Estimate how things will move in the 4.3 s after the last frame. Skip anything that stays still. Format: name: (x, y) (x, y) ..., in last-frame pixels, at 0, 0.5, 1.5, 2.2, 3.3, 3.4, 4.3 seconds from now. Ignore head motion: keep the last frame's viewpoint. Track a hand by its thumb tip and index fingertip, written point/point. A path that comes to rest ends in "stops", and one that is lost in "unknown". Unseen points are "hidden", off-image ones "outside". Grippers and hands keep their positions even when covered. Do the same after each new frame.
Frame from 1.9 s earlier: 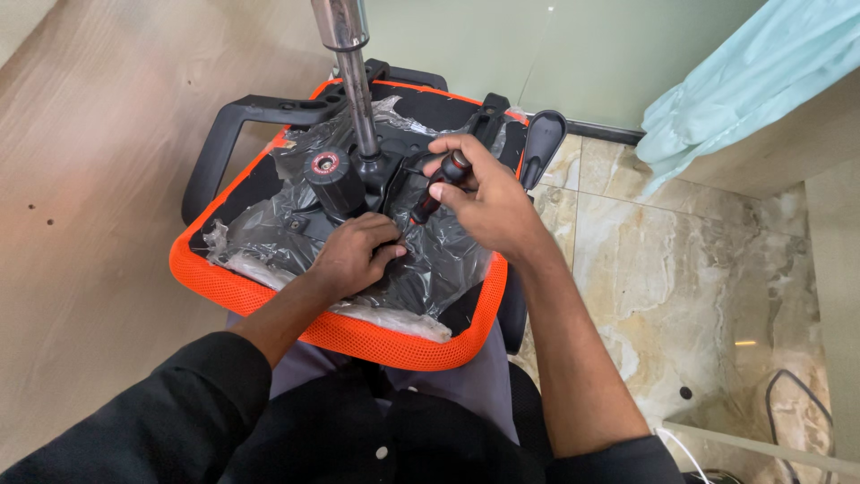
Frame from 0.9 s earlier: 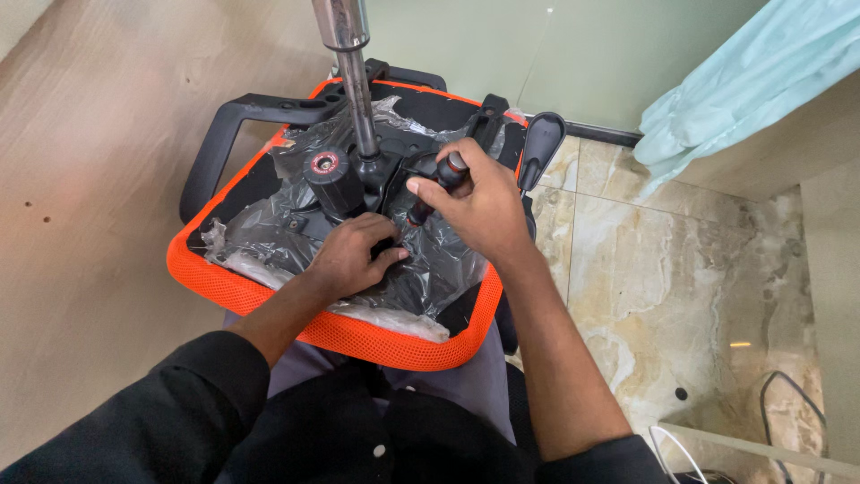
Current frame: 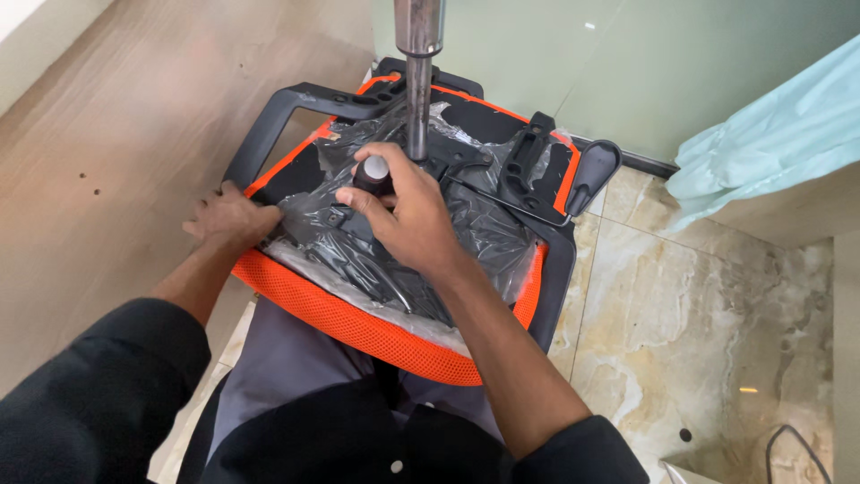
red and black screwdriver: (372, 188) (357, 183) (311, 230) (403, 191) (386, 203) (380, 206) (375, 143)
orange and black office chair: (410, 206) (418, 192) (433, 184) (425, 184) (418, 191) (418, 192) (422, 181)
left hand: (283, 218)/(236, 192) (283, 230)/(259, 231) (301, 188)/(240, 148) (289, 222)/(210, 203) (360, 233)/(355, 220) (361, 230)/(357, 219) (370, 231)/(374, 208)
right hand: (339, 193)/(357, 162) (318, 187)/(353, 162) (325, 243)/(316, 212) (366, 202)/(390, 187) (351, 211)/(372, 211) (344, 210)/(363, 210) (354, 163)/(369, 148)

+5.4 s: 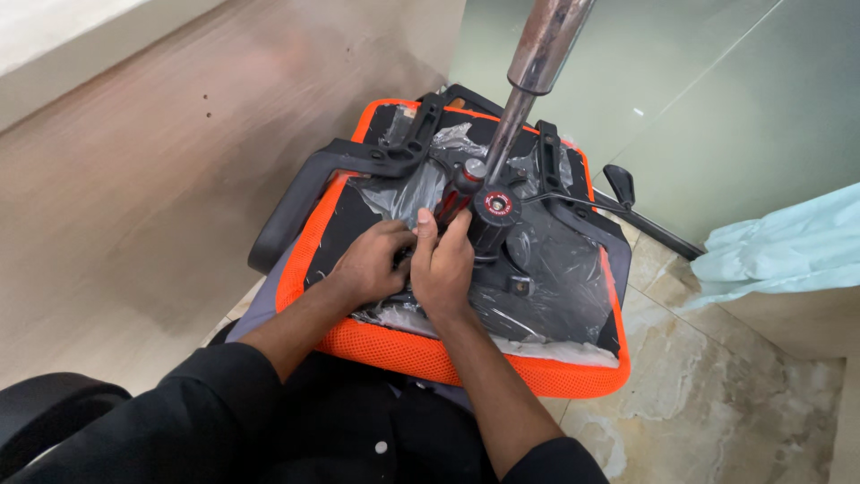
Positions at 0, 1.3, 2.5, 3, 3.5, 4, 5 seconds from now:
red and black screwdriver: (450, 206) (449, 205) (461, 221) (461, 224) (455, 206) (460, 227) (472, 243)
left hand: (408, 264)/(418, 243) (422, 270)/(417, 256) (414, 274)/(412, 265) (411, 274)/(413, 263) (407, 271)/(414, 260) (417, 270)/(403, 257) (422, 266)/(417, 256)
right hand: (423, 214)/(443, 206) (436, 189)/(465, 153) (450, 189)/(473, 171) (440, 211)/(475, 176) (454, 187)/(465, 163) (458, 206)/(472, 183) (470, 222)/(496, 232)

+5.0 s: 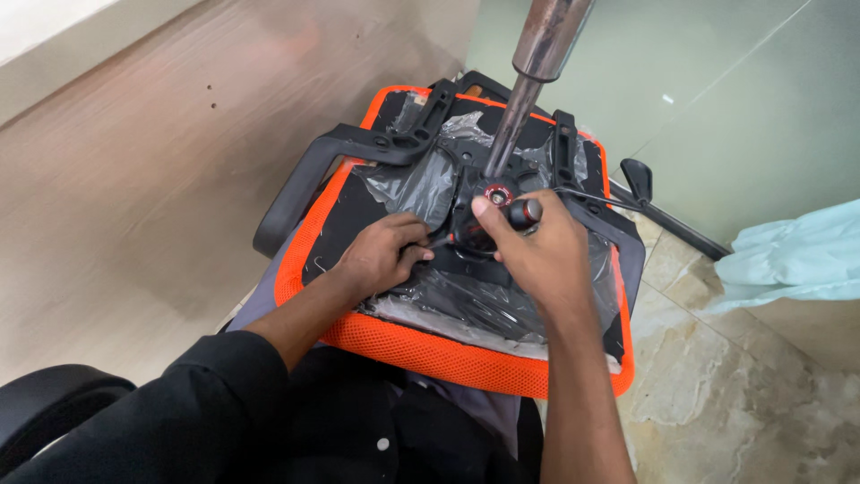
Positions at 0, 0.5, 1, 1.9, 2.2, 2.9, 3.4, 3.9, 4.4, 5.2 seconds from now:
red and black screwdriver: (481, 227) (485, 224) (479, 217) (482, 217) (469, 215) (481, 218) (476, 212) (475, 213) (473, 213) (479, 204)
left hand: (431, 253)/(425, 243) (432, 249)/(430, 235) (432, 250)/(427, 238) (432, 249)/(429, 237) (430, 252)/(428, 238) (431, 248)/(428, 237) (430, 248)/(424, 237) (430, 247)/(422, 236) (435, 251)/(426, 234) (431, 254)/(432, 227)
right hand: (478, 205)/(507, 215) (480, 209)/(508, 206) (475, 193)/(507, 200) (484, 212)/(500, 173) (455, 202)/(488, 179) (474, 208)/(503, 199) (477, 202)/(504, 191) (475, 196)/(490, 185) (483, 212)/(476, 175) (474, 190)/(500, 184)

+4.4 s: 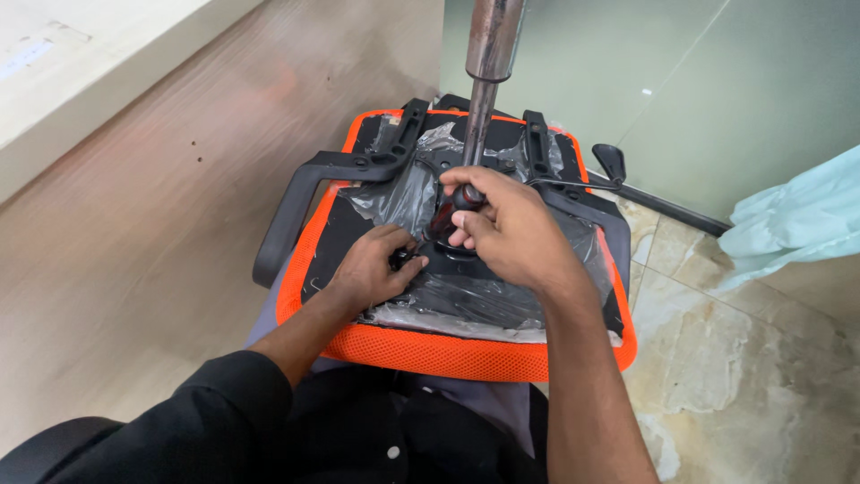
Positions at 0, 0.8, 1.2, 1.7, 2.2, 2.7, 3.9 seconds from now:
right hand: (455, 217)/(444, 184) (446, 199)/(470, 189) (438, 209)/(456, 187) (448, 206)/(462, 183) (455, 220)/(451, 198) (461, 222)/(451, 195) (456, 219)/(441, 191)

